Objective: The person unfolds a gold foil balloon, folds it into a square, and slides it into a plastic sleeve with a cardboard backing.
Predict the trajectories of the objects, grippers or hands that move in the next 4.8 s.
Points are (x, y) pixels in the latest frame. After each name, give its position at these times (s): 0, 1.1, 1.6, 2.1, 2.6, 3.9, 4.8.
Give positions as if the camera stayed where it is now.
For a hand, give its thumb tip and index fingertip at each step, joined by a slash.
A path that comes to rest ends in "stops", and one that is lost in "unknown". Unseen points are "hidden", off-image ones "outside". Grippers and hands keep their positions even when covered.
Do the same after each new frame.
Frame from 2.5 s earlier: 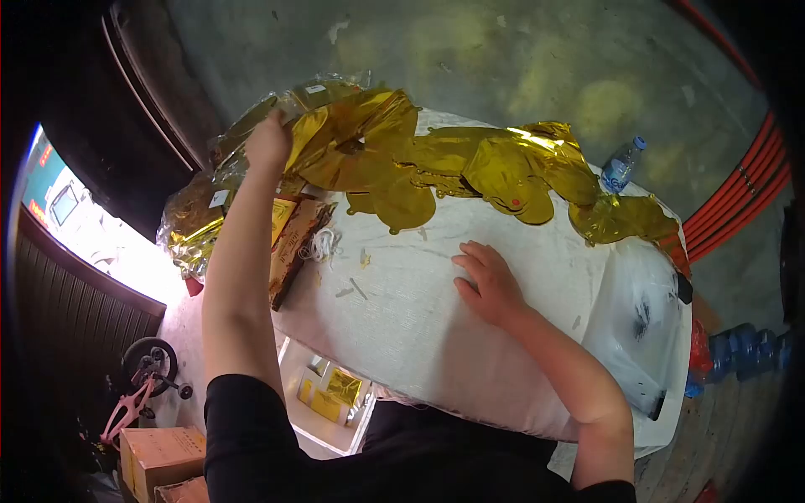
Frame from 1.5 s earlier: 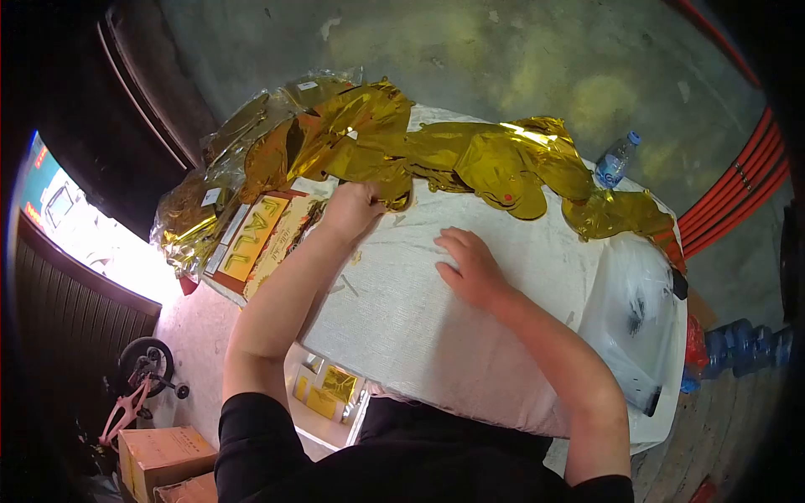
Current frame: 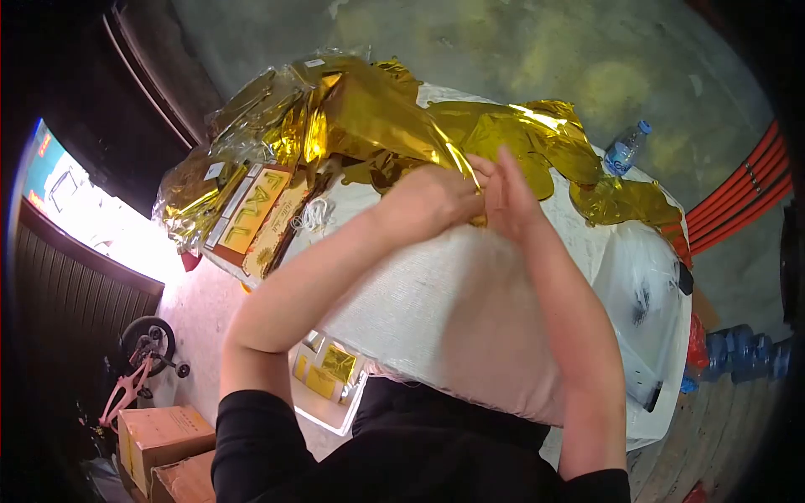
gold foil letter A balloon: (390, 123) (488, 245) (455, 286) (468, 281) stops
gold foil letter F balloon: hidden hidden (499, 148) (497, 138) (495, 127) (517, 133) (566, 165)
left hand: (464, 216)/(470, 208) (406, 261)/(407, 240) (372, 310)/(361, 288) (477, 173)/(484, 164) (473, 132)/(460, 133) (499, 113)/(485, 110) (573, 119)/(556, 110)
right hand: (482, 155)/(451, 155) (565, 303)/(572, 258) (504, 314)/(509, 272) (502, 332)/(512, 290) (501, 333)/(510, 290) unknown

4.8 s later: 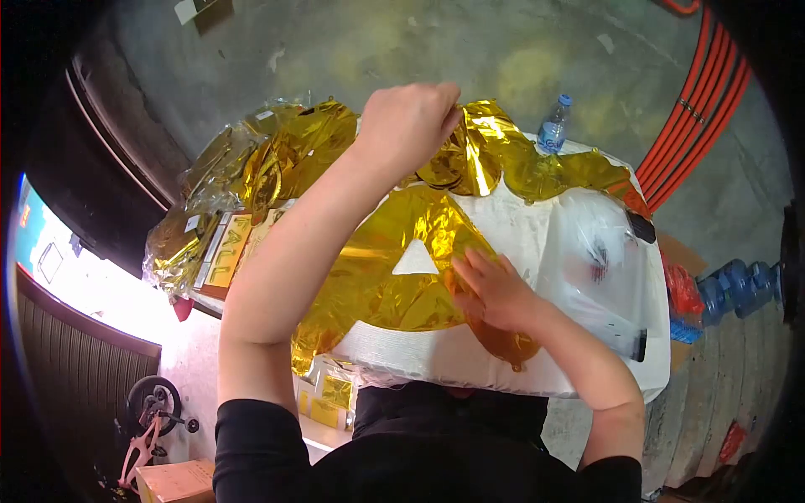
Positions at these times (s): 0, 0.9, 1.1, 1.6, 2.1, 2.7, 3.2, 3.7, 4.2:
gold foil letter F balloon: (450, 148) (410, 160) (399, 151) (352, 91) (393, 231) (406, 275) (409, 287) (419, 284) (419, 284)
left hand: (455, 111)/(439, 109) (398, 146)/(386, 145) (397, 121)/(388, 121) (248, 75)/(249, 65) (411, 313)/(401, 307) (365, 294)/(363, 269) (369, 306)/(365, 276) (356, 307)/(355, 279) (390, 259)/(391, 244)
right hand: (457, 302)/(459, 258) (423, 168)/(421, 154) (433, 160)/(436, 141) (457, 142)/(479, 122) (473, 152)/(480, 125) (427, 260)/(422, 224) (419, 281)/(411, 242) unknown

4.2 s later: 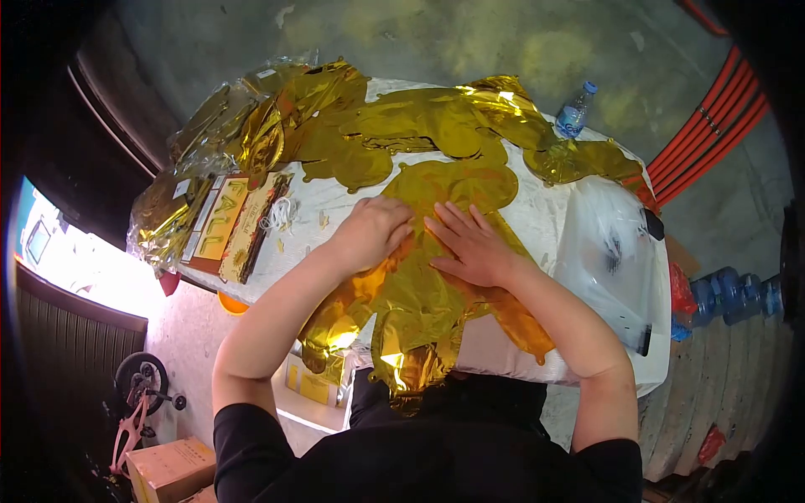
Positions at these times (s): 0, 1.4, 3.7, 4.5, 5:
gold foil letter L balloon: (581, 161) (583, 155) (578, 154) (584, 156) (602, 142)
left hand: (406, 233)/(407, 217) (411, 222)/(416, 205) stops

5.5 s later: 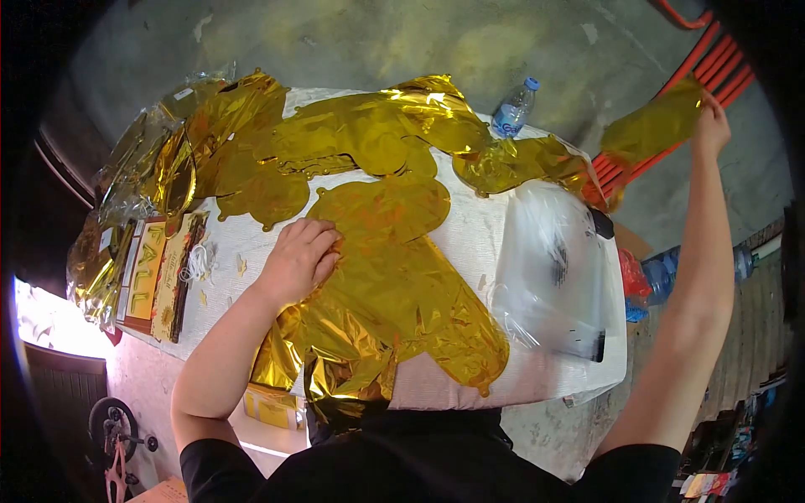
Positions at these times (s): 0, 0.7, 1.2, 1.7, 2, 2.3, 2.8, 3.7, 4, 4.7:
gold foil letter L balloon: (648, 132) (370, 272) (370, 328) (354, 335) (340, 345) (340, 345) (340, 345) (340, 345) (333, 340) (340, 332)
left hand: (331, 258)/(336, 239) (329, 256)/(332, 238) (329, 255)/(331, 238) (329, 255)/(332, 237) (309, 279)/(309, 267) (301, 351)/(308, 337) (300, 351)/(307, 334) (296, 413)/(292, 405) (324, 416)/(328, 412) (318, 409)/(320, 413)
right hand: (706, 99)/(702, 89) (392, 322)/(365, 328) (393, 376)/(386, 366) (337, 306)/(347, 247) stops

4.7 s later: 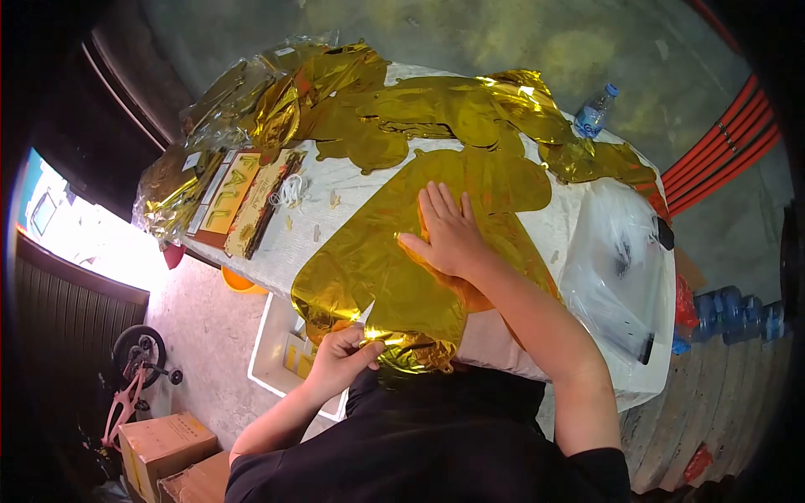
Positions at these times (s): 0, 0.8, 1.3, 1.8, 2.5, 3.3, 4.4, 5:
gold foil letter A balloon: (350, 264) (350, 264) (350, 264) (350, 264) (350, 264) (524, 300) (522, 286) (429, 270)
gold foil letter L balloon: (425, 267) (420, 271) (417, 270) (439, 267) (439, 267) (439, 267) (444, 263) (425, 324)
left hand: (380, 346)/(380, 351) (380, 349)/(374, 359) (385, 351)/(366, 362) (379, 386)/(380, 378) (471, 191)/(476, 181) (475, 200)/(477, 181) (476, 201)/(481, 184) (463, 202)/(474, 184)

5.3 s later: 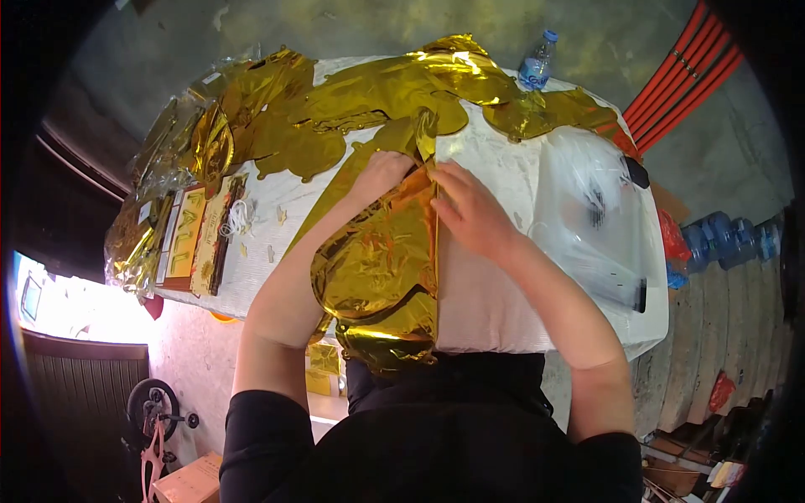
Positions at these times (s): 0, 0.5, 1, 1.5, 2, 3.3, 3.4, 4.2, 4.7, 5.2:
gold foil letter A balloon: (380, 258) (381, 265) (376, 258) (379, 249) (375, 255) (370, 243) (365, 242) (348, 258) (349, 259) (370, 262)
left hand: (409, 176)/(406, 172) (404, 179)/(401, 177) (404, 168)/(399, 173) (416, 159)/(424, 150) (415, 165)/(423, 154) (389, 157)/(386, 142) (357, 169)/(353, 155) (264, 317)/(251, 320) (281, 324)/(279, 321) (335, 333)/(320, 336)

